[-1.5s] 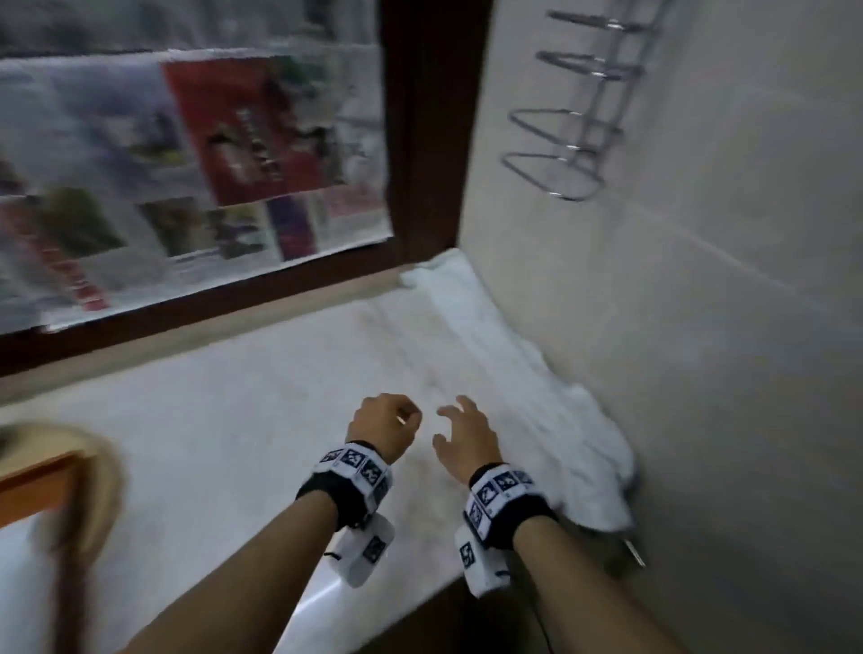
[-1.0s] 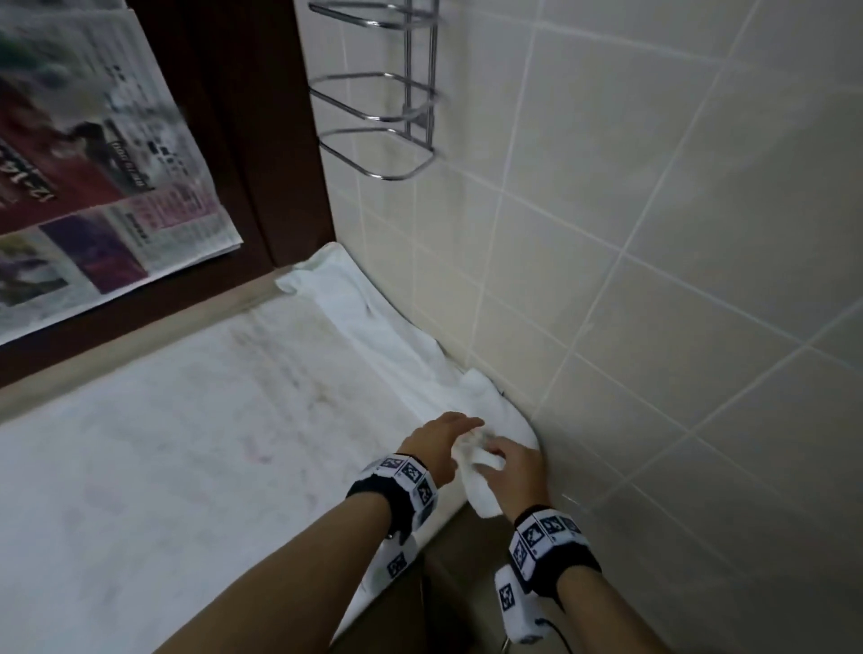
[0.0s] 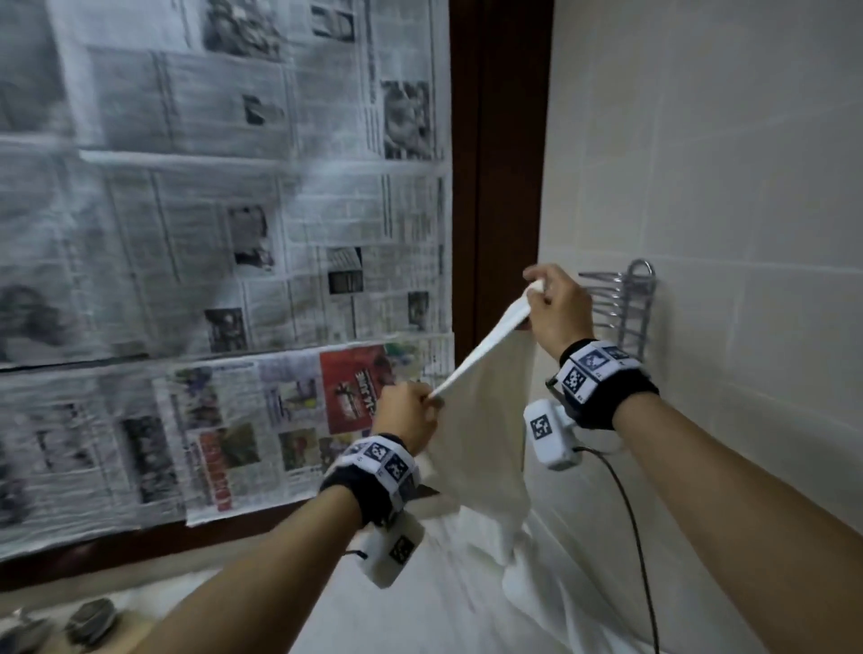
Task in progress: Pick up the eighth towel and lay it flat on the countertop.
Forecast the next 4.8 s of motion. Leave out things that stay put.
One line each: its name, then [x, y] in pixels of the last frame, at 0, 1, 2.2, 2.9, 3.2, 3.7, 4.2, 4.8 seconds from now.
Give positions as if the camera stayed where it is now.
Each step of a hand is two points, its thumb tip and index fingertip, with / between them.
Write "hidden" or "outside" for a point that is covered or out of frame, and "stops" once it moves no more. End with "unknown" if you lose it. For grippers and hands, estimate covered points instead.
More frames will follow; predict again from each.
white hand towel: [492, 472] [279, 463] outside outside outside outside outside outside
left hand: [430, 394]/[425, 411] [81, 169]/[82, 194] [168, 437]/[162, 452] outside outside outside outside outside
right hand: [533, 288]/[523, 272] [388, 189]/[401, 202] [393, 408]/[393, 422] outside outside outside outside outside

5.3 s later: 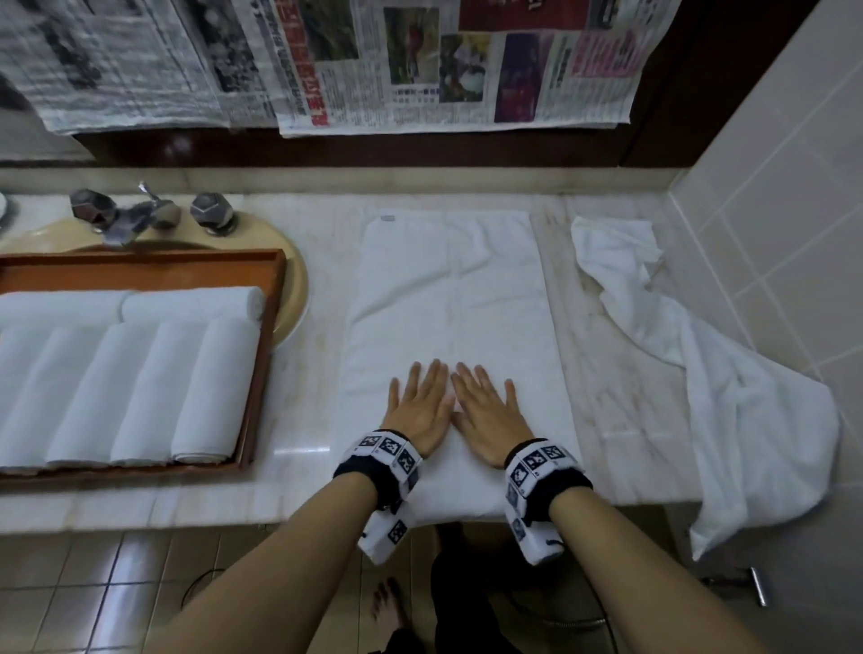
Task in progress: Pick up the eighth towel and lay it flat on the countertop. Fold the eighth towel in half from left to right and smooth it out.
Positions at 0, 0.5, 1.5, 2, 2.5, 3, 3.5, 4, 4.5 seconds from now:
white hand towel: [454, 357] [455, 358] [454, 339] [453, 333] [455, 326] [451, 325] [456, 328] [458, 339] [458, 352]
left hand: [447, 395]/[440, 364] [395, 330]/[370, 311] [445, 252]/[424, 242] [452, 230]/[445, 219] [438, 221]/[437, 212] [400, 221]/[392, 206] [427, 235]/[413, 215] [444, 312]/[433, 288] [389, 375]/[376, 344]
right hand: [456, 410]/[458, 371] [508, 336]/[525, 307] [464, 273]/[476, 246] [453, 250]/[453, 223] [457, 240]/[453, 217] [484, 231]/[490, 209] [454, 255]/[456, 227] [454, 339]/[454, 308] [505, 373]/[522, 343]

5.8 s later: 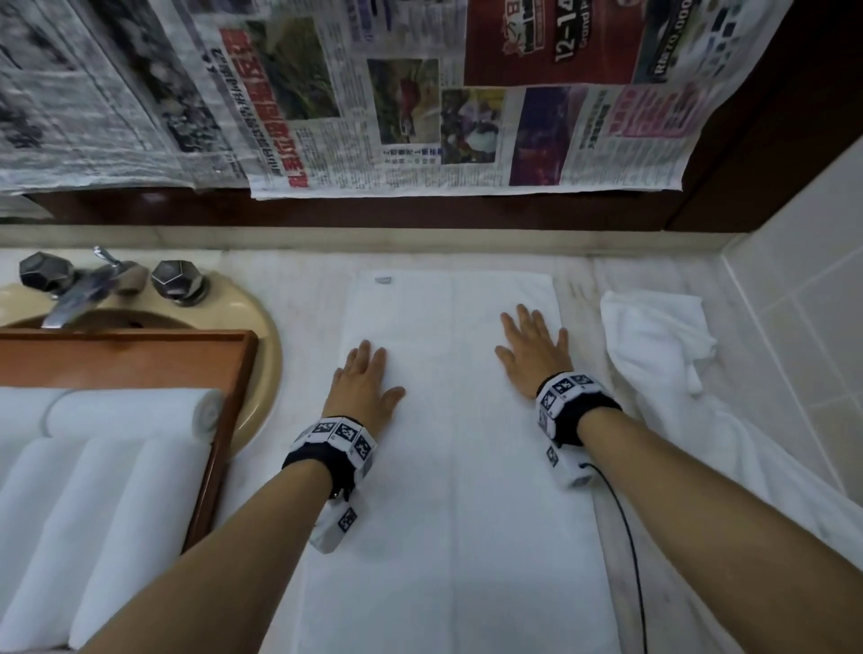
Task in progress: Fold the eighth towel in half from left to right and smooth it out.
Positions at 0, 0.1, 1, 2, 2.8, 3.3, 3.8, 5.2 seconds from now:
white hand towel: [454, 452] [454, 452] [460, 458] [405, 454] [397, 441] [394, 440] [396, 443] [386, 487]
left hand: [398, 386]/[382, 348] [399, 381]/[377, 342] [489, 368]/[475, 387] [371, 384]/[358, 407] [345, 365]/[343, 383] [339, 359]/[339, 382] [343, 361]/[338, 382] [392, 645]/[423, 625]
right hand: [501, 347]/[506, 317] [525, 310]/[531, 287] [469, 270]/[463, 267] [394, 250]/[393, 252] [389, 271]/[387, 273] [371, 307]/[358, 272] [362, 355]/[345, 320] [419, 563]/[426, 474]

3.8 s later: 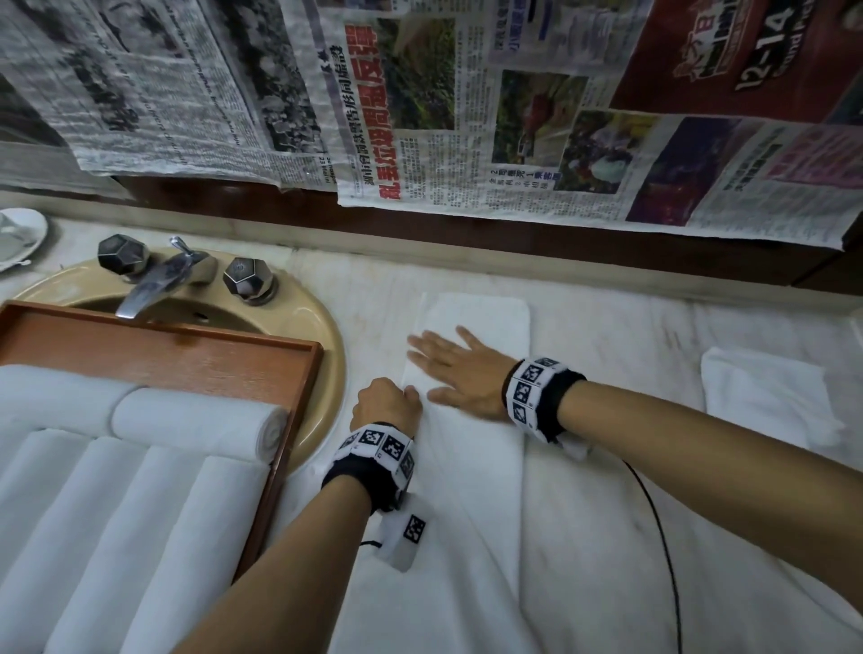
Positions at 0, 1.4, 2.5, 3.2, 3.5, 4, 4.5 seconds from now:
white hand towel: [456, 485] [449, 542] [437, 562] [434, 567] [437, 572] [432, 568] [431, 568]
left hand: [409, 387]/[400, 408] outside outside outside outside outside outside
right hand: [431, 385]/[416, 343] [479, 636]/[492, 532] outside/[487, 584] [395, 631]/[368, 629] [386, 604]/[376, 605] [364, 585]/[357, 586] [371, 577]/[358, 575]

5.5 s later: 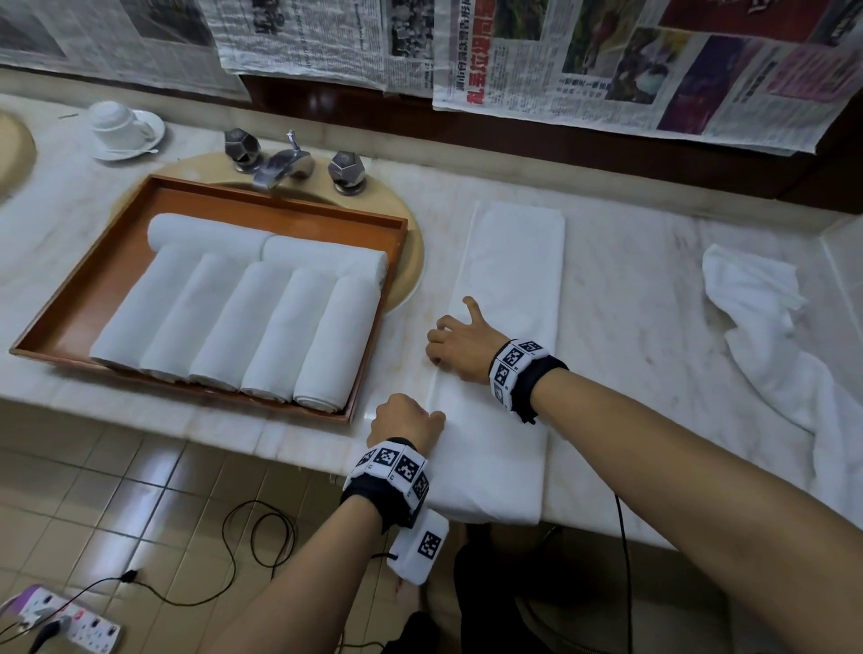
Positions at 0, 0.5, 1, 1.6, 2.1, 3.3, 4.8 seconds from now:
white hand towel: [502, 357] [495, 352] [501, 346] [500, 333] [512, 311] [514, 351] [510, 354]
left hand: [435, 414]/[430, 424] [435, 385]/[421, 382] [503, 296]/[471, 279] [501, 249]/[485, 229] [513, 280]/[513, 252] [492, 401]/[496, 361] [440, 422]/[431, 440]
right hand: [450, 351]/[438, 352] [461, 332]/[449, 314] [516, 329]/[532, 292] [524, 310]/[548, 280] [540, 278]/[557, 252] [525, 407]/[541, 367] [455, 375]/[452, 388]

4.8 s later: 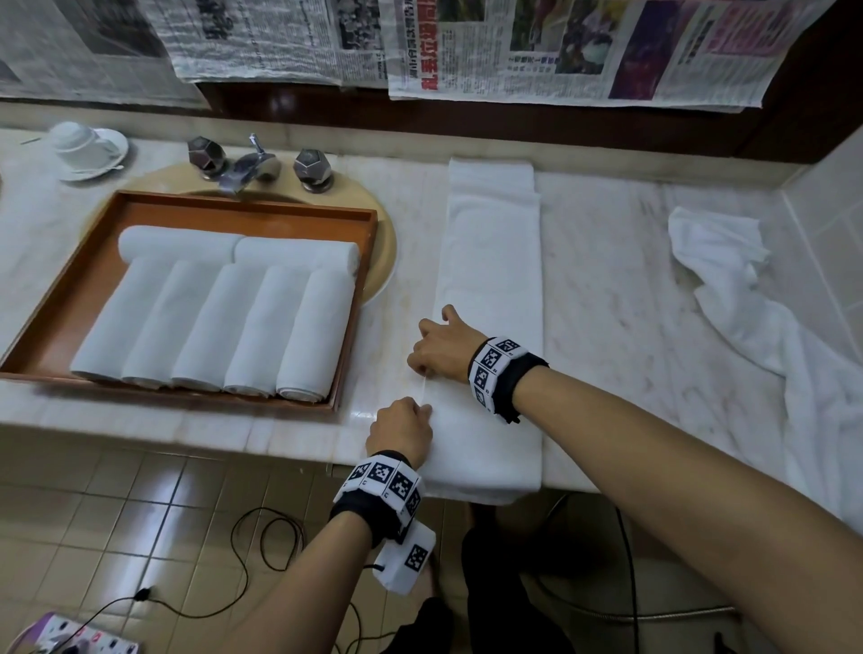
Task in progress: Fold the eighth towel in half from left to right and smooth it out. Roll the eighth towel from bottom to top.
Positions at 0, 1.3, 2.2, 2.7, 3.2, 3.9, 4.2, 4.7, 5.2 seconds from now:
white hand towel: [485, 330] [488, 334] [494, 318] [494, 323] [494, 309] stops
left hand: [424, 403]/[417, 421] [479, 321]/[469, 291] [464, 420]/[462, 381] [472, 435]/[471, 394] [465, 399]/[460, 371] [439, 431]/[439, 424] [433, 427]/[433, 423] [436, 410]/[436, 409] [447, 422]/[448, 412]
right hand: [434, 356]/[432, 369] [499, 329]/[517, 295] [505, 419]/[518, 379] [516, 434]/[522, 391] [505, 425]/[499, 398] [528, 435]/[520, 430] [538, 433]/[537, 432] [539, 424]/[539, 423] [524, 447]/[523, 442]

